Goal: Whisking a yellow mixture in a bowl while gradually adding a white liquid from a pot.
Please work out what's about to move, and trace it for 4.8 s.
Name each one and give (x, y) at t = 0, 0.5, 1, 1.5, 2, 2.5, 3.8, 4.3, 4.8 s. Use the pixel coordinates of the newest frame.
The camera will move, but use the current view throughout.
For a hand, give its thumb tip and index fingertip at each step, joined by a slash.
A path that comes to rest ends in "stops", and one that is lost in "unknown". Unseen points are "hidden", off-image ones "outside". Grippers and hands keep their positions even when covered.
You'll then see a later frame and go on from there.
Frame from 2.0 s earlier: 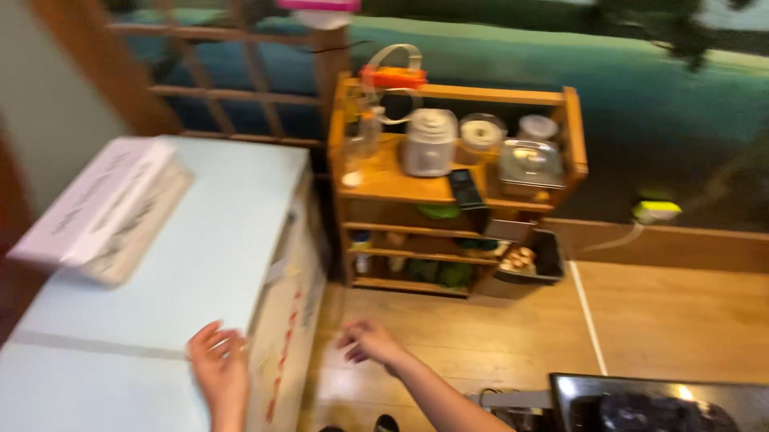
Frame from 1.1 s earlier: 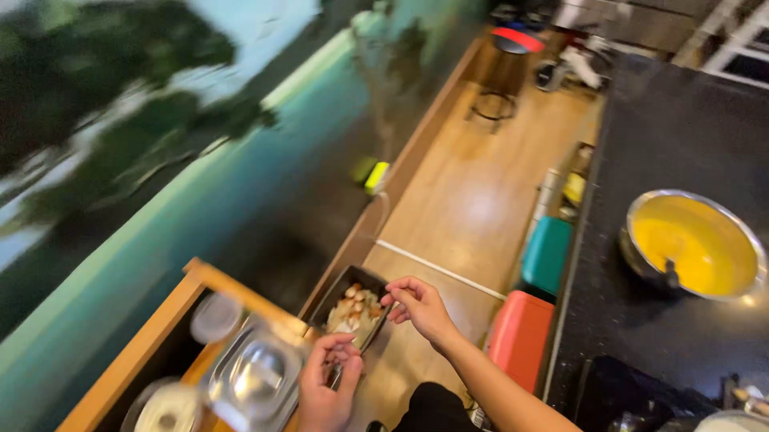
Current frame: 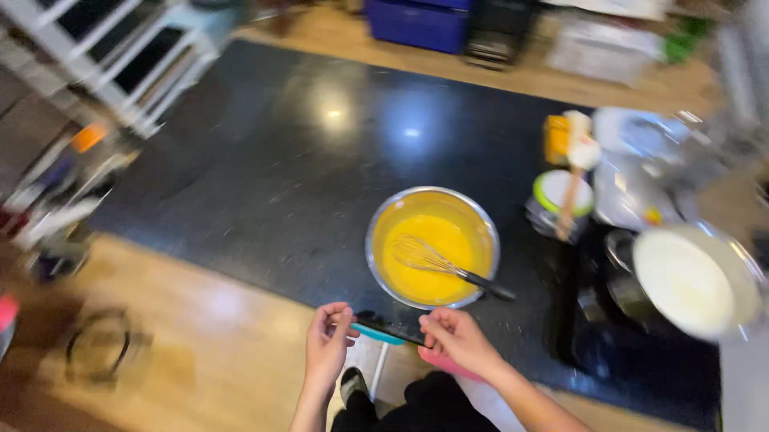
left hand: (346, 313)/(345, 307) (389, 274)/(388, 272) (632, 288)/(627, 283) outside outside outside (627, 269)/(614, 264) (509, 262)/(494, 254) (362, 284)/(349, 274)
right hand: (425, 321)/(425, 333) (506, 339)/(500, 353) outside outside outside outside outside outside (502, 323)/(518, 304)

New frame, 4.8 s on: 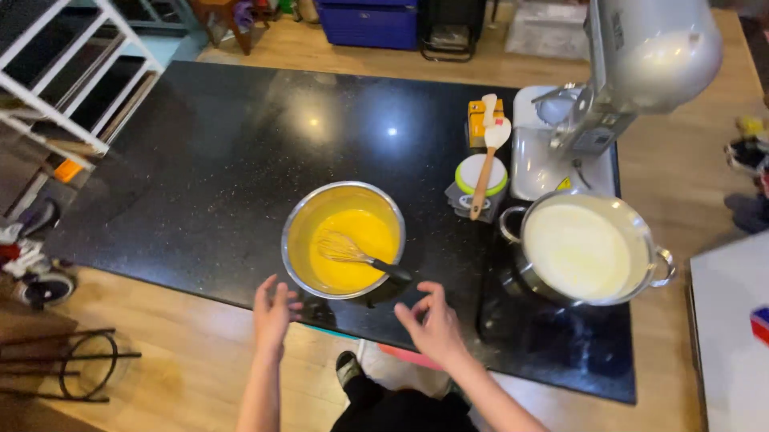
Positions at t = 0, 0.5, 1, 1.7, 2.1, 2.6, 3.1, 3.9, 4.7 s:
steel two-handled pot: (582, 251) (582, 251) (582, 251) (579, 250) (556, 242) (408, 174) (305, 184) (289, 184) (296, 186)
wire whisk with black handle: (364, 258) (348, 236) (376, 250) (370, 248) (370, 248) (370, 248) (370, 248) (370, 248) (356, 230)
left hand: (281, 286)/(273, 277) (292, 274)/(288, 253) (306, 242)/(291, 224) (520, 199)/(514, 213) (489, 201)/(491, 218) (340, 159)/(343, 172) (251, 177)/(260, 184) (232, 176)/(237, 188) (235, 196)/(235, 207)
right hand: (399, 310)/(417, 290) (345, 227)/(365, 228) (403, 265)/(431, 260) (678, 253)/(665, 273) (650, 212)/(652, 231) (479, 136)/(486, 147) (357, 139)/(364, 156) (369, 204)/(397, 201) (394, 211)/(372, 228)

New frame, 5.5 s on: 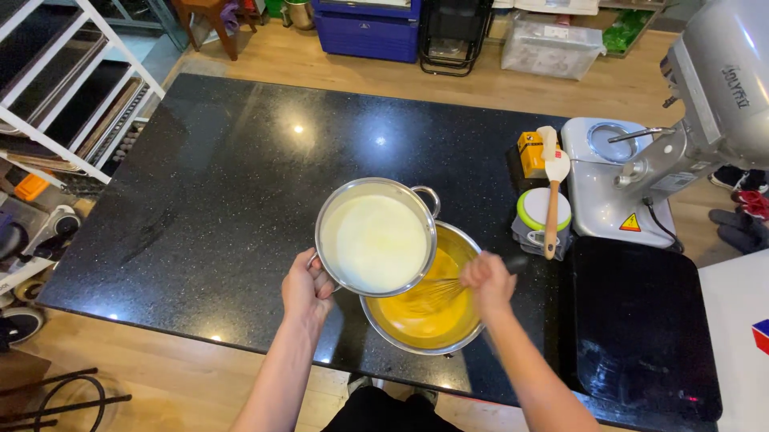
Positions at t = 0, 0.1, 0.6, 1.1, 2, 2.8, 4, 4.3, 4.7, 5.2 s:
wire whisk with black handle: (457, 284) (476, 266) (472, 268) (451, 276) (470, 271) (461, 263) (462, 276) (449, 277) (463, 279) (459, 263)
left hand: (311, 248)/(313, 263) (313, 248)/(315, 263) (312, 246)/(315, 261) (301, 241)/(306, 257) (301, 236)/(304, 254) (293, 243)/(298, 260) (294, 244)/(301, 261) stops
right hand: (486, 254)/(487, 276) (498, 250)/(497, 270) (502, 247)/(502, 265) (487, 250)/(485, 264) (485, 245)/(492, 262) (481, 247)/(489, 262) (474, 253)/(479, 267) (463, 261)/(473, 275) (474, 255)/(478, 267) (477, 251)/(479, 263)

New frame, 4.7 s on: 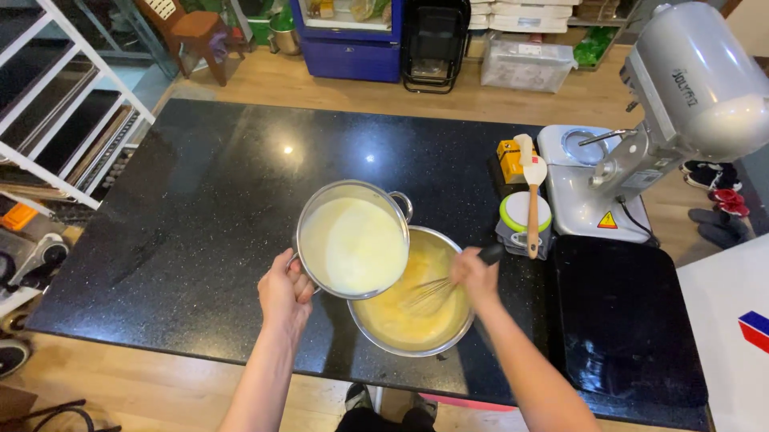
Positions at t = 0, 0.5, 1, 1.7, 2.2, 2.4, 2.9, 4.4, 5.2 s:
wire whisk with black handle: (452, 281) (447, 265) (446, 287) (457, 276) (434, 275) (466, 268) (433, 279) (481, 284) (468, 289)
right hand: (460, 256)/(465, 267) (463, 252)/(465, 264) (458, 262)/(461, 269) (464, 252)/(466, 261) (455, 254)/(455, 264) (469, 247)/(477, 262) (452, 257)/(453, 264) (499, 265)/(501, 272) (478, 252)/(478, 264)

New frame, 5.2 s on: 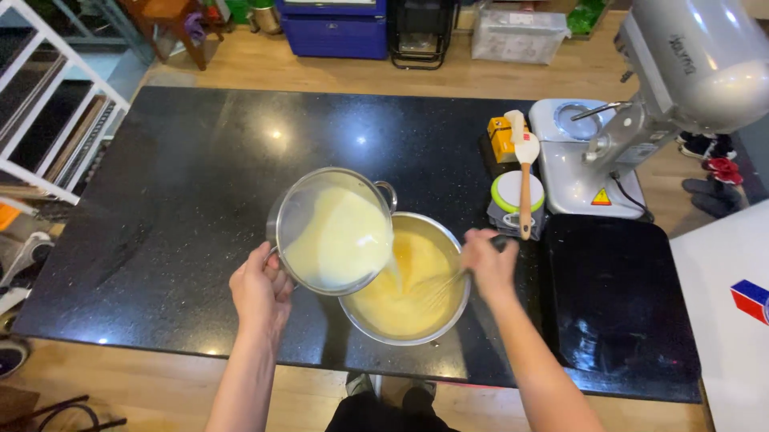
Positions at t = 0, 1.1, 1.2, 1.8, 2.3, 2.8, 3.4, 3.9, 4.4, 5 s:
steel two-handled pot: (332, 232) (328, 232) (332, 229) (336, 231) (341, 233) (341, 238) (345, 240) (354, 225) (361, 226) (366, 228)
wire whisk with black handle: (458, 275) (463, 257) (428, 261) (456, 266) (427, 272) (459, 254) (435, 276) (451, 247) (426, 271) (432, 253)
left hand: (264, 244)/(271, 263) (262, 243)/(270, 263) (265, 241)/(273, 262) (271, 240)/(277, 265) (279, 238)/(287, 266) (296, 245)/(299, 268) (313, 253)/(316, 274) (331, 263)/(327, 281) (340, 272)/(336, 286) (342, 274)/(337, 289)
right hand: (467, 236)/(468, 249) (465, 230)/(468, 248) (454, 235)/(455, 254) (459, 243)/(454, 264) (445, 242)/(443, 254) (456, 234)/(457, 252) (444, 235)/(449, 247) (454, 227)/(452, 246) (448, 238)/(449, 249) (451, 231)/(448, 247)

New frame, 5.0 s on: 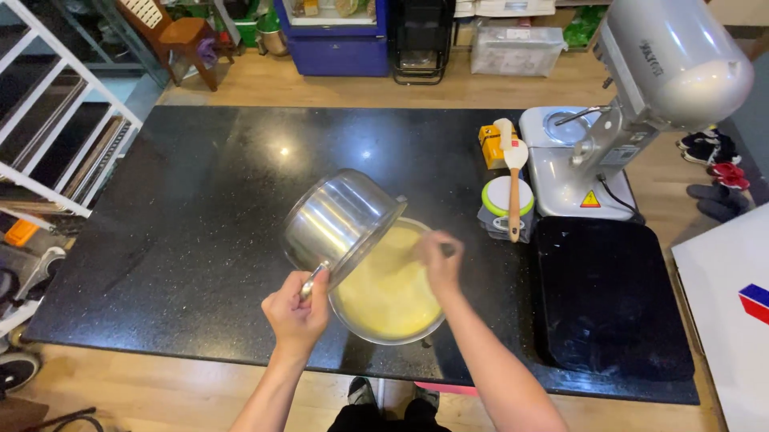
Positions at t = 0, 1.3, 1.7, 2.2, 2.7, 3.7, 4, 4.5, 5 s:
steel two-handled pot: (345, 228) (286, 241) (265, 245) (248, 252) (259, 252) (310, 215) (477, 211) (653, 268) (654, 258)
wire whisk with black handle: (416, 256) (405, 262) (396, 281) (405, 266) (393, 289) (387, 297) (426, 299) (442, 300) (405, 289)
left hand: (322, 272)/(317, 286) (263, 258)/(276, 274) (261, 256)/(273, 277) (255, 257)/(266, 278) (264, 249)/(276, 269) (273, 215)/(290, 241) (394, 194)/(400, 216) (550, 233)/(553, 249) (471, 240)/(463, 230)
right hand: (434, 234)/(431, 250) (433, 237)/(433, 256) (423, 244)/(421, 254) (421, 246)/(423, 263) (417, 250)/(423, 269) (422, 278)/(421, 305) (438, 300)/(436, 309) (481, 352)/(496, 312) (483, 310)/(483, 293)

